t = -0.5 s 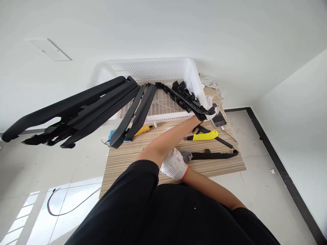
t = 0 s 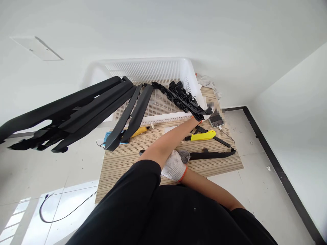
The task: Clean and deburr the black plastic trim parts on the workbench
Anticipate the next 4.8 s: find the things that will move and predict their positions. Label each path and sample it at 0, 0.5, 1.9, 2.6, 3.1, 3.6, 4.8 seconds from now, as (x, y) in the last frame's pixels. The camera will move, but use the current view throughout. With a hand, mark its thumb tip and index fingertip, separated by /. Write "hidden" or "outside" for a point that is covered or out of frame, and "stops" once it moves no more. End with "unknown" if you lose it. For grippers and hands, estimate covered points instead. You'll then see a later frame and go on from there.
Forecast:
long black plastic trim part: (192, 156) (192, 156) (182, 160) (182, 161) (178, 159) (177, 154) (176, 156)
gray wiping cloth: (183, 158) (182, 159) (222, 161) (181, 161) (184, 159) (184, 155) (181, 158)
right hand: (156, 161)/(154, 152) (154, 159)/(156, 154) (217, 159)/(213, 157) (160, 164)/(160, 157) (172, 160)/(165, 157) (174, 155)/(169, 146) (172, 155)/(175, 154)

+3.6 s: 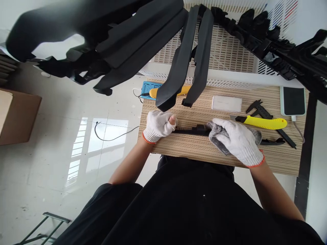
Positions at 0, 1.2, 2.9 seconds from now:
long black plastic trim part: (220, 133) (223, 137) (208, 134)
right hand: (216, 133)/(212, 120) (215, 133)/(217, 132) (234, 138)/(227, 130)

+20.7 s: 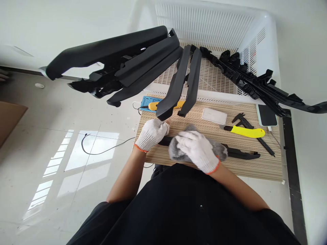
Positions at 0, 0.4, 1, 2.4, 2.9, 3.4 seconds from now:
long black plastic trim part: (207, 148) (206, 146) (206, 145) (196, 142) (200, 139) (203, 137)
gray wiping cloth: (194, 147) (206, 148) (219, 152) (208, 149) (216, 148) (211, 146)
right hand: (178, 144)/(175, 138) (191, 145)/(189, 141) (205, 147)/(201, 142) (196, 142)/(198, 137) (200, 140)/(202, 136) (202, 139)/(202, 131)

